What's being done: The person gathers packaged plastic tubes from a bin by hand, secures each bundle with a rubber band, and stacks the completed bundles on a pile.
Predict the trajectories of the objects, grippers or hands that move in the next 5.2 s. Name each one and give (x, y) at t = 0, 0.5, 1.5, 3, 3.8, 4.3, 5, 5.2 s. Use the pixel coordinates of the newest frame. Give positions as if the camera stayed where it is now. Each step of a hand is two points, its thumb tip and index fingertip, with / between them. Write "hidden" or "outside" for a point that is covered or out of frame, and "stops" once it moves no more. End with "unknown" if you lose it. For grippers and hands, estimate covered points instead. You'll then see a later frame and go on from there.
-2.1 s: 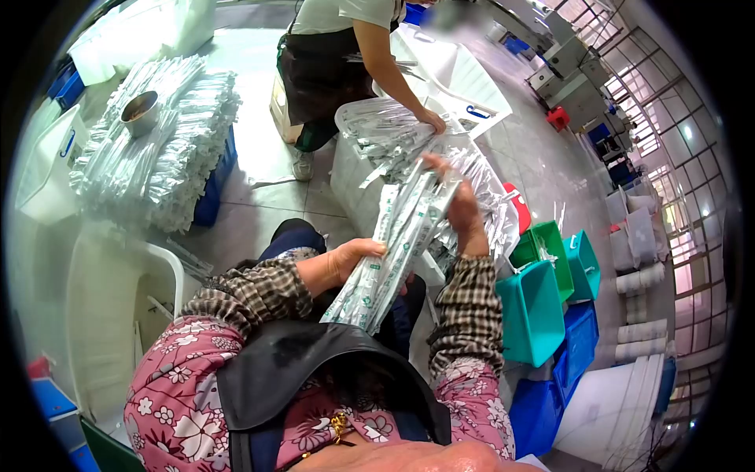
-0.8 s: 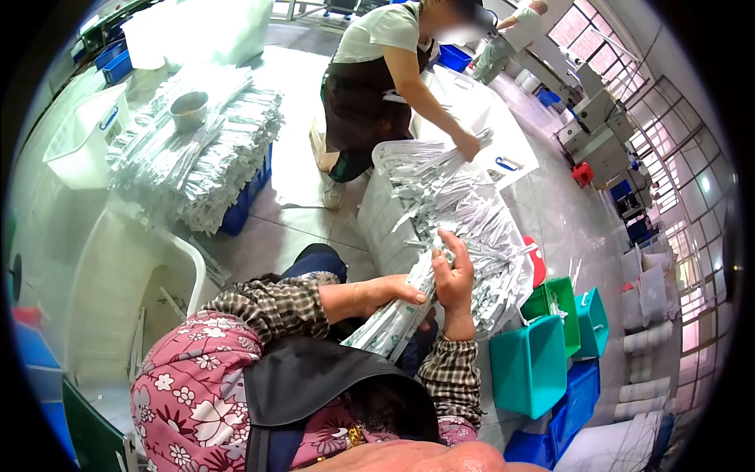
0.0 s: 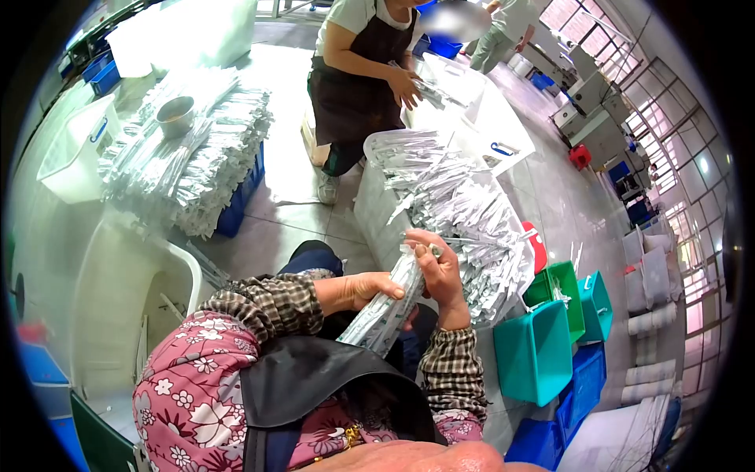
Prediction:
bundle of white packaged tubes: (389, 301) (394, 302) (325, 241) (310, 223) (377, 266) (373, 262) (356, 270) (371, 285)
left hand: (401, 293)/(423, 297) (405, 288)/(419, 289) (318, 204)/(335, 200) (305, 195)/(322, 174) (388, 283)/(401, 267) (388, 274)/(396, 255) (354, 293)/(381, 293) (369, 309)/(391, 296)
right hand: (421, 244)/(412, 238) (415, 238)/(409, 244) (476, 254)/(476, 249) (380, 347)/(381, 343) (399, 265)/(397, 262) (405, 254)/(408, 253) (412, 301)/(405, 301) (401, 296)/(395, 284)

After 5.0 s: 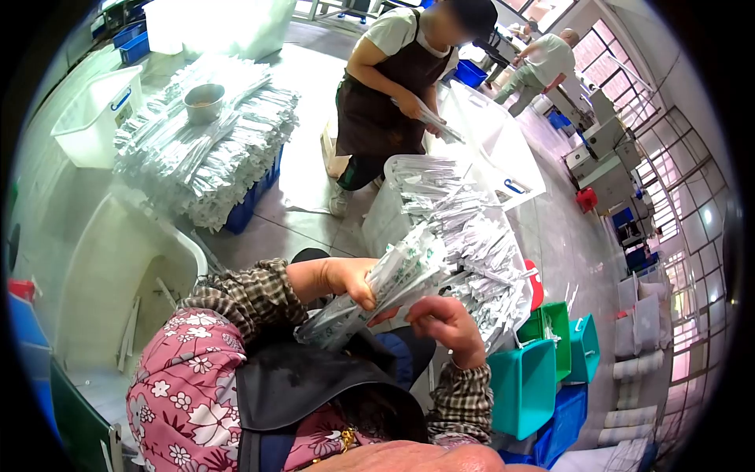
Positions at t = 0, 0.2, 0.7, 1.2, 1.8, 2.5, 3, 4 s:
bundle of white packaged tubes: (377, 289) (385, 304) (381, 298) (350, 320) (354, 304) (359, 168) (207, 129) hidden
single packaged tube: (386, 275) (386, 275) (386, 275) (386, 275) (386, 275) (386, 275) (386, 275) (315, 342)
left hand: (374, 310)/(395, 313) (381, 327)/(402, 317) (384, 315)/(401, 306) (377, 330)/(399, 321) (373, 307)/(379, 300) (318, 211)/(332, 163) (204, 143)/(201, 118) (321, 262)/(331, 258)
right hand: (421, 324)/(414, 323) (410, 318)/(406, 306) (402, 307)/(419, 264) (383, 334)/(380, 305) (393, 267)/(396, 266) (485, 217)/(489, 205) (444, 342)/(444, 336) (311, 342)/(326, 342)

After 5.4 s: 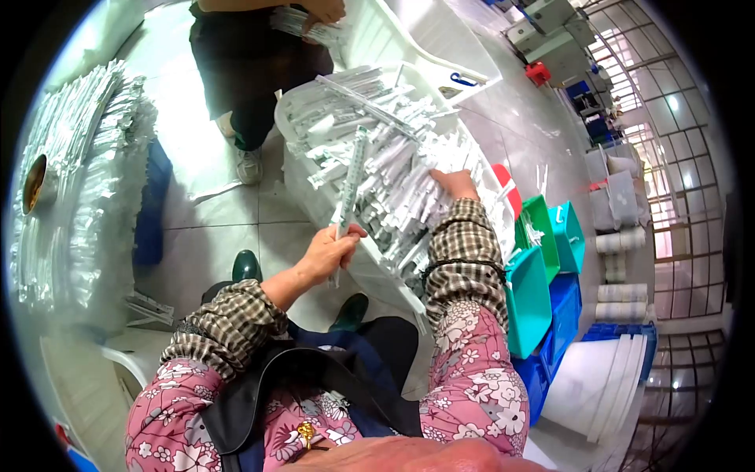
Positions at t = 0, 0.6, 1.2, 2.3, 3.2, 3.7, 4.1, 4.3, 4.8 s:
single packaged tube: (349, 198) (327, 220) (330, 204) hidden hidden hidden hidden hidden hidden
bundle of white packaged tubes: (446, 159) (466, 163) (491, 133) (316, 223) (295, 230) (299, 243) (305, 264) (305, 263) (274, 230)
left hand: (357, 236)/(363, 236) (336, 225)/(344, 223) (340, 223)/(353, 209) (322, 250)/(344, 249) (311, 248)/(331, 236) (312, 259)/(331, 243) (320, 258)/(333, 239) (323, 254)/(334, 243) (272, 212)/(293, 195)
right hand: (433, 172)/(462, 178) (456, 185)/(470, 176) (480, 160)/(499, 138) (370, 215)/(363, 201) (340, 107)/(320, 97) (385, 162)/(328, 127) (309, 173)/(312, 177) (298, 169)/(304, 167) (417, 181)/(435, 179)

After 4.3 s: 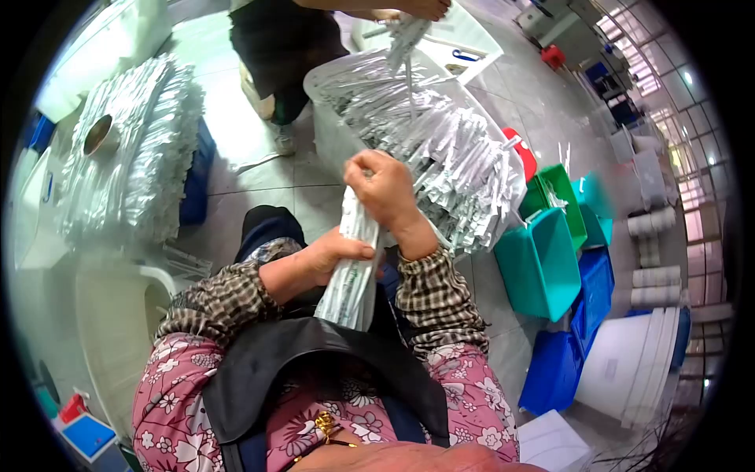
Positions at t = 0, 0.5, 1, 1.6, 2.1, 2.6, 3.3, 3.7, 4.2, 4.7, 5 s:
bundle of white packaged tubes: (355, 257) (323, 224) (332, 229) (333, 210) (336, 212) (334, 213) (330, 285) (253, 252) (247, 247) (263, 253) (275, 254)
small handful of packaged tubes: hidden (475, 168) (494, 181) (458, 179) (451, 181) (355, 214) hidden hidden hidden hidden hidden
single packaged tube: hidden hidden hidden hidden hidden hidden hidden (289, 264) (314, 259) hidden hidden
left hand: (373, 249)/(383, 239) (324, 207)/(342, 190) (326, 206)/(355, 203) (326, 184)/(356, 180) (329, 185)/(357, 184) (325, 193)/(358, 189) (331, 292)/(367, 269) (244, 234)/(269, 202) (246, 245)/(268, 209) (280, 266)/(292, 245) (292, 271)/(305, 246)
right hand: (351, 166)/(355, 164) (458, 181)/(474, 179) (501, 193)/(499, 192) (466, 212)/(470, 201) (457, 209)/(459, 204) (371, 265)/(374, 246) (341, 208)/(334, 206) (359, 293)/(360, 287) (350, 313)/(347, 307) stops

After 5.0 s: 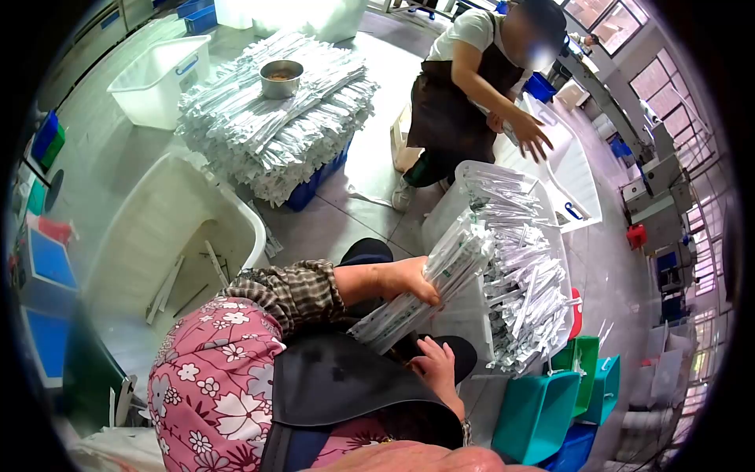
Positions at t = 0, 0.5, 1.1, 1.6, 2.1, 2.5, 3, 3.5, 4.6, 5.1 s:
bundle of white packaged tubes: (427, 283) (433, 288) (434, 303) (421, 316) (423, 305) (409, 315) (413, 278) (407, 239) (216, 77) hidden
left hand: (439, 303)/(451, 292) (445, 304)/(465, 293) (425, 327)/(453, 315) (410, 345)/(449, 338) (422, 330)/(447, 318) (419, 334)/(439, 323) (436, 290)/(451, 274) (399, 282)/(412, 231) (214, 80)/(211, 77) (413, 138)/(418, 134)
right hand: (413, 366)/(414, 362) (475, 295)/(476, 294) (486, 288)/(497, 284) (448, 354)/(444, 351) (439, 329)/(458, 290) (434, 340)/(444, 287) (433, 261)/(435, 232) (427, 183)/(428, 181) (423, 253)/(424, 252) (417, 308)/(418, 310)

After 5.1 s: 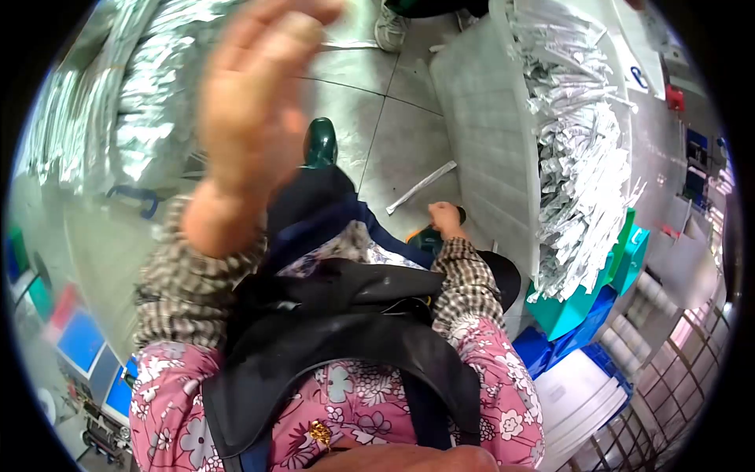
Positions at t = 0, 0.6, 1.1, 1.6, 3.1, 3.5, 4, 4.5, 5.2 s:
single packaged tube: (421, 186) (398, 196) (382, 166) (355, 148) (454, 154) (456, 150) (506, 194) hidden hidden
bundle of white packaged tubes: hidden hidden hidden hidden (601, 154) (611, 175) (624, 213) (609, 191) (545, 283)
left hand: (296, 28)/outside (397, 155)/(404, 141) (396, 142)/(395, 128) (382, 125)/(392, 126) (467, 121)/(474, 131) (475, 118)/(479, 128) (540, 147)/(535, 151) (626, 204)/(621, 199) (549, 316)/(552, 305)
right hand: (429, 206)/(431, 205) (383, 202)/(390, 208) (379, 190)/(387, 183) (430, 247)/(430, 236) (574, 156)/(604, 175) (589, 177)/(602, 175) (605, 225)/(611, 211) (561, 221)/(617, 208) (683, 255)/(673, 198)

